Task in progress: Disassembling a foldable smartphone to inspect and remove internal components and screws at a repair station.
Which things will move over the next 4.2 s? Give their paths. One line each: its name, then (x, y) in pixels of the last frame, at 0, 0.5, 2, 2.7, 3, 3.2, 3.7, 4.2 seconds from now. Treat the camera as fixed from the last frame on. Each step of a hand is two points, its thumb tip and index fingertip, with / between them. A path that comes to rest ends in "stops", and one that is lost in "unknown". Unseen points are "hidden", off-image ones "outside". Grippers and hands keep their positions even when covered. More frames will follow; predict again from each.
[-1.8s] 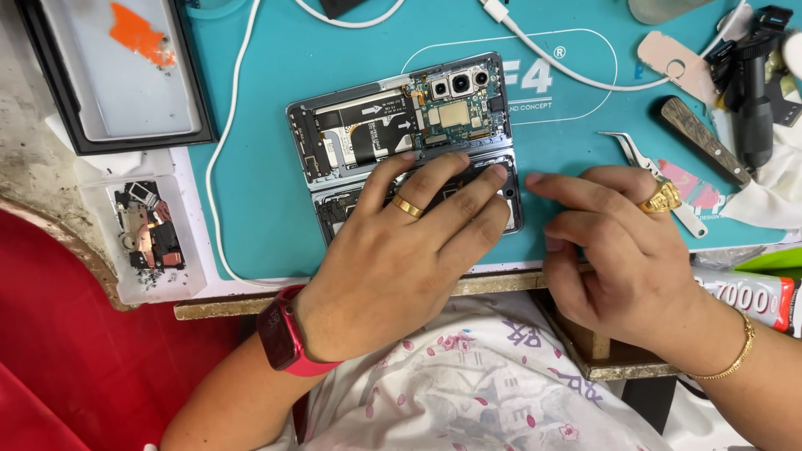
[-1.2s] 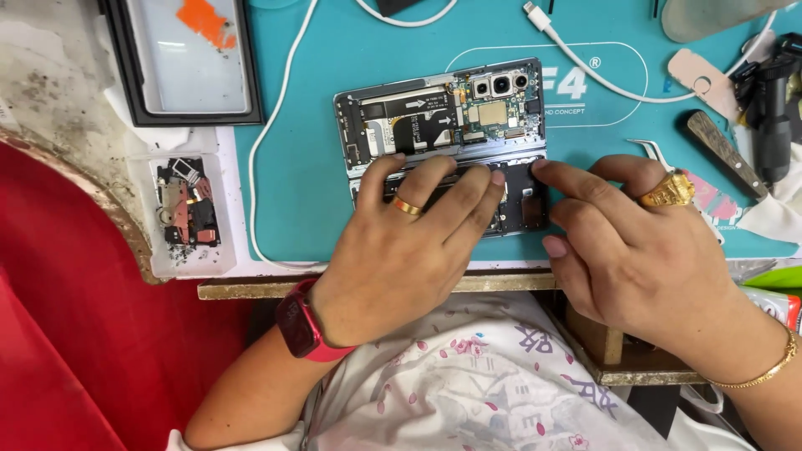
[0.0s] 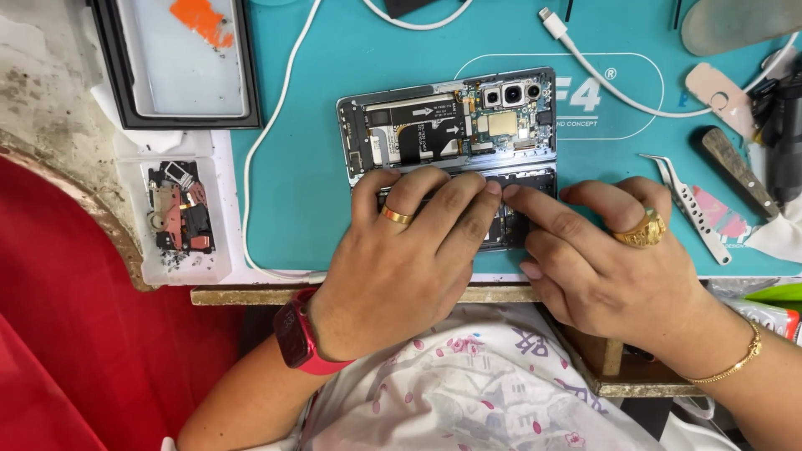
left hand: (475, 225)/(495, 187) (473, 235)/(503, 180) (487, 235)/(486, 195) (490, 233)/(484, 189) (484, 234)/(474, 179) (485, 235)/(473, 177) stops
right hand: (527, 264)/(542, 242) (536, 258)/(550, 241) (528, 191)/(555, 114) (526, 191)/(556, 105) (523, 177)/(566, 102) (520, 179)/(562, 102) (533, 233)/(564, 132) (518, 236)/(545, 142)

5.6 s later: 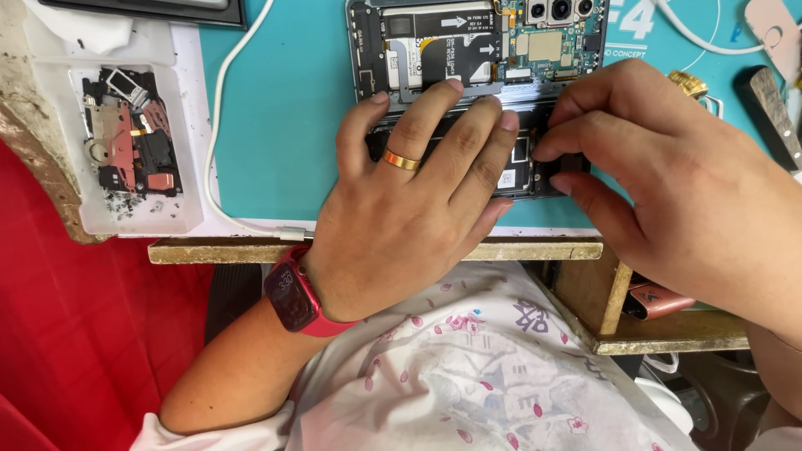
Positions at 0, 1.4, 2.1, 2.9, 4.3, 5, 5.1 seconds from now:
left hand: (513, 189)/(505, 118) (510, 188)/(502, 122) (506, 191)/(498, 124) (510, 186)/(498, 119) (507, 204)/(554, 171) (527, 212)/(582, 157) (527, 213)/(586, 152)
right hand: (566, 167)/(546, 150) (552, 143)/(528, 150) (561, 145)/(537, 161) (560, 154)/(535, 178) (623, 231)/(624, 234) (607, 244)/(611, 241) (606, 246)/(610, 242)

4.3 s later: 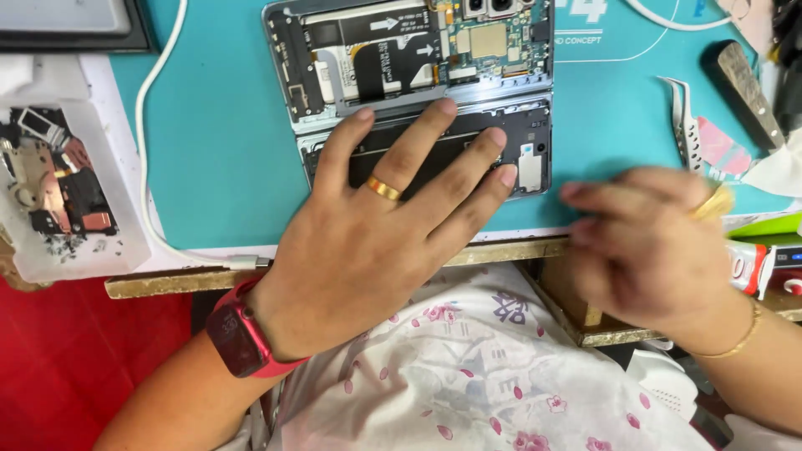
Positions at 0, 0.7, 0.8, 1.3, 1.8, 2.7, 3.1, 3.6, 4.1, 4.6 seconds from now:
wooden-handled knife: (748, 94) (748, 94) (748, 94) (748, 94) (748, 94) (748, 94) (791, 94) outside outside outside
crumpled white tissue: (777, 169) (777, 169) (777, 169) (777, 169) (777, 169) (797, 97) outside (784, 112) outside outside
left hand: (460, 206)/(507, 166) (482, 213)/(536, 149) (483, 214)/(540, 144) (477, 220)/(549, 127) (470, 216)/(544, 124) (482, 229)/(521, 173) (352, 284)/(364, 207) (412, 290)/(438, 223) outside (788, 168)/outside
right hand: (591, 221)/(592, 225) (573, 238)/(578, 234) (572, 240)/(577, 236) (589, 223)/(596, 230) (586, 175)/(590, 174) outside (791, 75)/outside outside outside outside

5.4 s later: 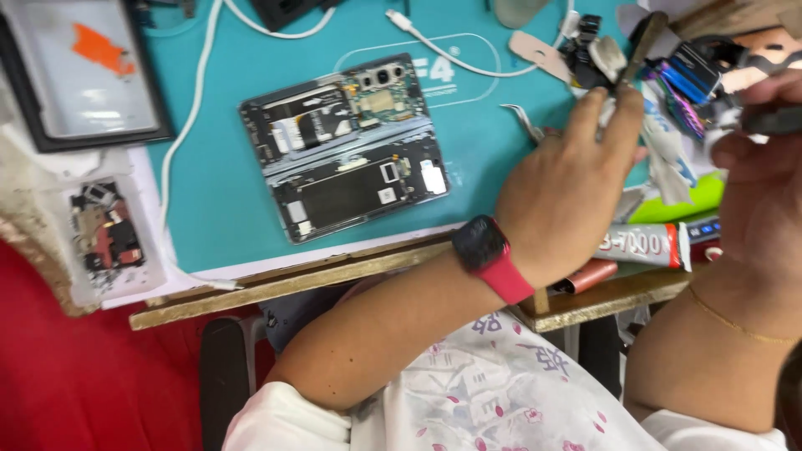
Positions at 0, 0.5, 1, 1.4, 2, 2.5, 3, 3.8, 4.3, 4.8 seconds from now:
black precision screwdriver: (771, 119) (121, 41) (39, 78) (52, 32) (450, 152) (443, 169) (441, 167) (452, 117) (417, 128) (417, 108)
crumpled white tissue: (610, 113) hidden hidden hidden (558, 135) stops
left hand: (638, 148)/(635, 95) (253, 309)/(254, 285) (94, 302)/(113, 279) (195, 236)/(144, 207) (241, 257)/(222, 244) (372, 195)/(361, 199) (361, 195)/(357, 198) (359, 188)/(363, 198) (370, 190)/(371, 199) (348, 188)/(358, 190)
right hand: (798, 126)/(778, 94) (142, 23)/(151, 27) (74, 75)/(53, 58) (66, 5)/outside (478, 153)/(498, 116) (471, 169)/(494, 145) (469, 169)/(494, 145) (484, 121)/(503, 70) (446, 141)/(448, 94) (402, 132)/(439, 76)

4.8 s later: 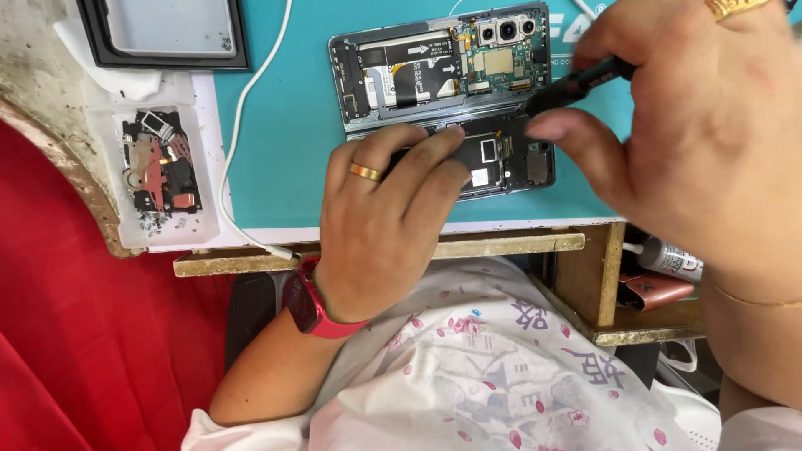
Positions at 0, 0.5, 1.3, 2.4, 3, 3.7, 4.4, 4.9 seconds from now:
black precision screwdriver: (579, 84) (578, 84) (579, 84) (590, 156) (592, 158) (654, 119) (615, 95) (622, 95)
left hand: (447, 166)/(460, 170) (445, 159)/(454, 168) (445, 157)/(454, 171) (465, 157)/(457, 167) (467, 160)/(456, 161) (465, 155)/(455, 164) (468, 155)/(456, 162) (475, 159)/(461, 155)
right hand: (531, 108)/(604, 43) (523, 115)/(605, 52) (534, 105)/(605, 51) (574, 167)/(646, 151) (573, 172)/(647, 153) (633, 132)/(738, 72) (572, 121)/(644, 39) (570, 125)/(635, 69)

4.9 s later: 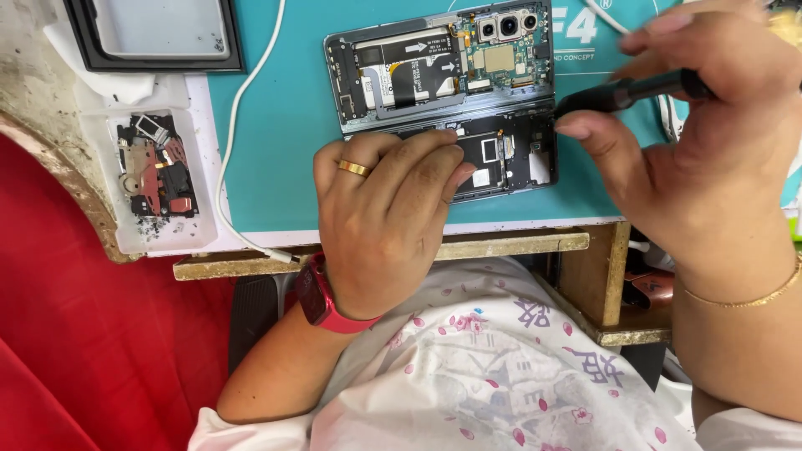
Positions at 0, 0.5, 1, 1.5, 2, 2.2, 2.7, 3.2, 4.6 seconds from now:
black precision screwdriver: (624, 93) (619, 101) (603, 148) (595, 155) (585, 154) (587, 154) (625, 149) (602, 150) (577, 163)
left hand: (472, 161)/(458, 156) (470, 161)/(456, 169) (465, 164)/(450, 174) (466, 164)/(450, 171) (468, 165)/(450, 166) (469, 165)/(450, 166) (463, 161)/(454, 160) (460, 159)/(450, 161) (469, 166)/(455, 166)
right hand: (570, 124)/(638, 65) (567, 128)/(636, 67) (574, 165)/(664, 137) (565, 172)/(653, 141) (560, 165)/(646, 137) (558, 166)/(648, 141) (602, 162)/(673, 96) (582, 158)/(645, 111) (559, 179)/(598, 153)

